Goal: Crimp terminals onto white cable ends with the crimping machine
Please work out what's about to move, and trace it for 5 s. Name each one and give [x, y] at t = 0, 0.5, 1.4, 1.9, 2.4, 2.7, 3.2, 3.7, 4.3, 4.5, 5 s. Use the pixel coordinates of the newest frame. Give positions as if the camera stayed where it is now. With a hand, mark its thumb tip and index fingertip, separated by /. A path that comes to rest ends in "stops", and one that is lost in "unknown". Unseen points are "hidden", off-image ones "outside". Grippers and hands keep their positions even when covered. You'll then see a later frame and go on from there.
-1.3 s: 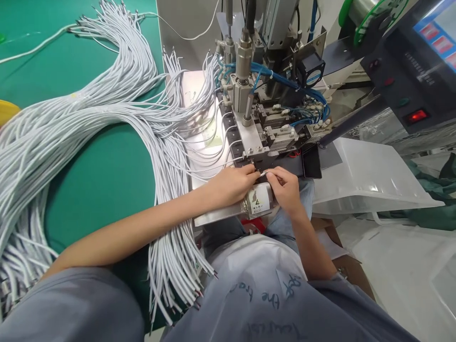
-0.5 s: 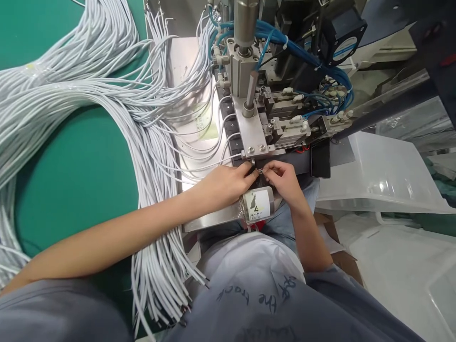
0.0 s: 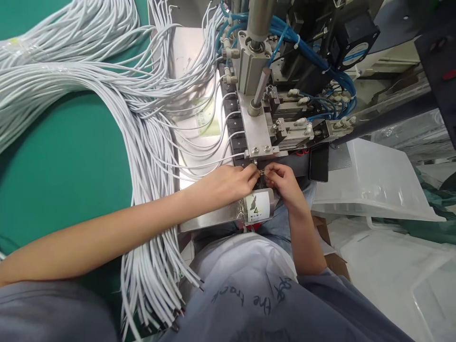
white cable: [260, 171] [260, 171] [245, 162] [245, 158] [235, 156] stops
white cable: hidden hidden hidden hidden [218, 241] [268, 200] [267, 204] [265, 198] [264, 185] [264, 176] [262, 174]
left hand: [243, 179]/[255, 173] [244, 179]/[255, 173] [231, 173]/[232, 173] [227, 167]/[232, 164] [261, 215]/[257, 215] [260, 192]/[267, 187] [264, 193]/[268, 196] [262, 190]/[259, 197] [256, 183]/[257, 184] [244, 178]/[252, 178] [244, 181]/[255, 176]
right hand: [263, 172]/[266, 177] [264, 169]/[266, 174] [289, 195]/[281, 202] [179, 257]/[182, 255] [240, 231]/[242, 240] [271, 190]/[274, 184] [273, 194]/[267, 191] [269, 190]/[264, 190] [270, 178]/[265, 187] [272, 174]/[267, 177] [266, 170]/[265, 175]

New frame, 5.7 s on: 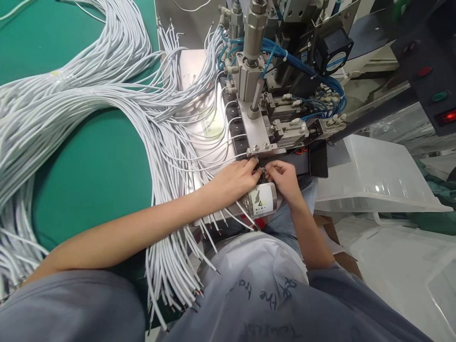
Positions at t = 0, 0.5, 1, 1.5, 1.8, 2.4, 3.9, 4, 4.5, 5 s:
white cable: [262, 169] [253, 175] [237, 160] [237, 160] [237, 160] hidden hidden hidden hidden hidden
white cable: hidden [243, 215] [261, 211] [268, 183] [268, 178] [266, 178] [263, 169] [263, 169] [255, 173] [238, 161]
left hand: [250, 176]/[257, 170] [236, 180]/[237, 184] [272, 198]/[271, 194] [266, 185]/[270, 186] [263, 181]/[264, 186] [256, 178]/[259, 180] [248, 176]/[258, 171] [246, 176]/[255, 173] [234, 177]/[236, 183] [281, 213]/[280, 205]
right hand: [265, 166]/[266, 171] [281, 167]/[281, 178] [260, 209]/[257, 209] [270, 183]/[270, 183] [273, 178]/[269, 182] [269, 178]/[271, 191] [265, 165]/[267, 173] [266, 164]/[268, 173] [283, 165]/[282, 177] [256, 222]/[255, 227]

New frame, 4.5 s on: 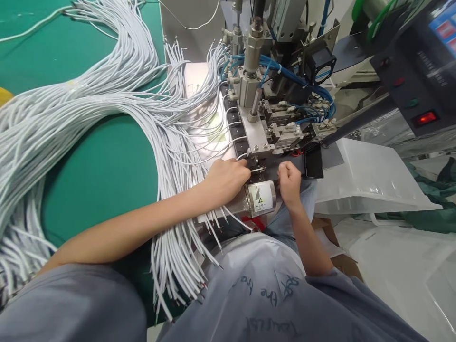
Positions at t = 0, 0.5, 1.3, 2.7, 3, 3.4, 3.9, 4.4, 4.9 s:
white cable: [254, 170] [239, 159] [239, 159] hidden hidden hidden hidden hidden hidden
white cable: hidden [253, 212] [277, 199] [263, 166] [262, 163] [262, 160] [260, 160] [245, 157] [231, 141]
left hand: [235, 174]/[237, 180] [279, 204]/[278, 199] [272, 191]/[273, 198] [254, 173]/[251, 178] [250, 173]/[249, 178] [250, 175]/[257, 169] [248, 174]/[251, 173] [231, 167]/[236, 165] [272, 201]/[262, 203]
right hand: [281, 163]/[280, 174] [257, 216]/[256, 221] [275, 191]/[272, 189] [272, 168]/[267, 171] [265, 164]/[265, 171] [264, 164]/[266, 172] [263, 164]/[267, 173] [275, 183]/[272, 189] [244, 216]/[245, 226]

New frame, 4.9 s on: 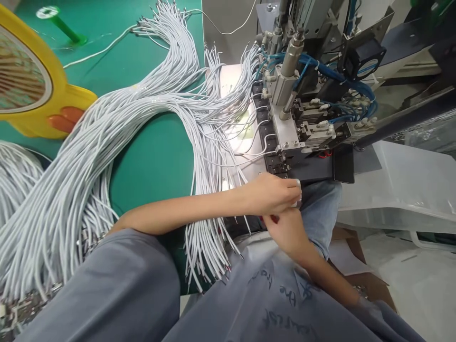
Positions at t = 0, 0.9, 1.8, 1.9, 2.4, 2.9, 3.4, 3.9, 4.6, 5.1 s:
white cable: [279, 205] [290, 164] [288, 161] [288, 159] [286, 161] [289, 165] [287, 165] [281, 165] hidden hidden
white cable: hidden hidden hidden hidden hidden hidden hidden [265, 193] [263, 200] [289, 173]
left hand: [299, 197]/[287, 198] [283, 161]/[285, 165] [284, 160]/[285, 166] [285, 161]/[285, 166] [282, 161]/[279, 166] [274, 167]/[278, 169] [273, 170]/[284, 165] [265, 170]/[265, 173] [274, 165]/[270, 172] [290, 169]/[296, 166]
right hand: [267, 210]/[267, 220] [295, 165]/[289, 166] [293, 159]/[289, 167] [292, 157]/[286, 165] [292, 158]/[289, 170] [297, 165]/[291, 168] [291, 161]/[291, 169] [291, 160]/[291, 169] [267, 191]/[266, 189] [288, 174]/[285, 177]

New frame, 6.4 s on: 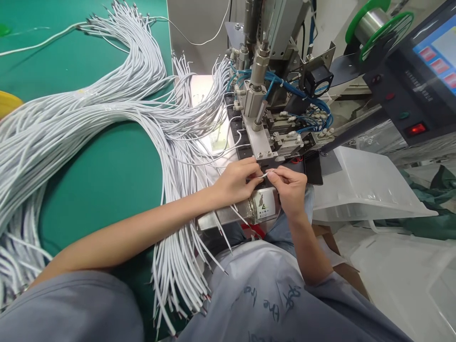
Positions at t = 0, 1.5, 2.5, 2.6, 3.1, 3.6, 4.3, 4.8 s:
white cable: [265, 174] [264, 175] [247, 164] [247, 163] [247, 163] hidden hidden hidden
white cable: hidden hidden [243, 204] [243, 204] [254, 191] [277, 185] [273, 180] [271, 177]
left hand: [261, 177]/[258, 182] [256, 178]/[258, 179] [230, 173]/[234, 177] [230, 178]/[233, 186] [235, 181]/[242, 190] [265, 185]/[268, 188] [257, 180]/[269, 184] [258, 179]/[267, 184]
right hand: [268, 173]/[264, 176] [268, 172]/[270, 180] [273, 203]/[268, 207] [263, 210]/[258, 213] [273, 200]/[270, 199] [273, 187]/[271, 184] [273, 182]/[269, 186] [273, 180]/[269, 184]

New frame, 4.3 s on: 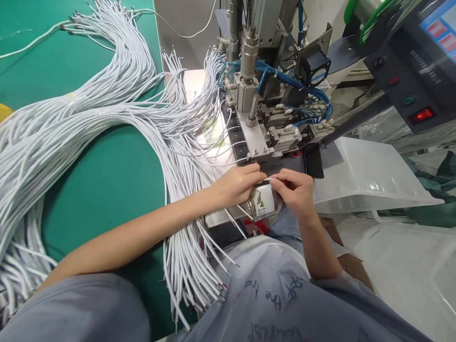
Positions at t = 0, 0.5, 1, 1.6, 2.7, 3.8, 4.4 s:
white cable: [269, 179] [266, 175] [263, 173] [267, 171] [262, 170] [238, 165] [238, 165]
white cable: hidden hidden hidden hidden hidden [263, 209] [270, 179]
left hand: [254, 179]/[266, 182] [255, 177]/[264, 182] [259, 176]/[260, 180] [256, 179]/[260, 177] [247, 179]/[253, 175] [274, 198]/[278, 191] [265, 180]/[270, 183]
right hand: [270, 180]/[266, 184] [270, 177]/[266, 182] [268, 172]/[264, 179] [273, 171]/[268, 175] [264, 167]/[267, 176] [251, 207]/[249, 209] [271, 180]/[269, 177]

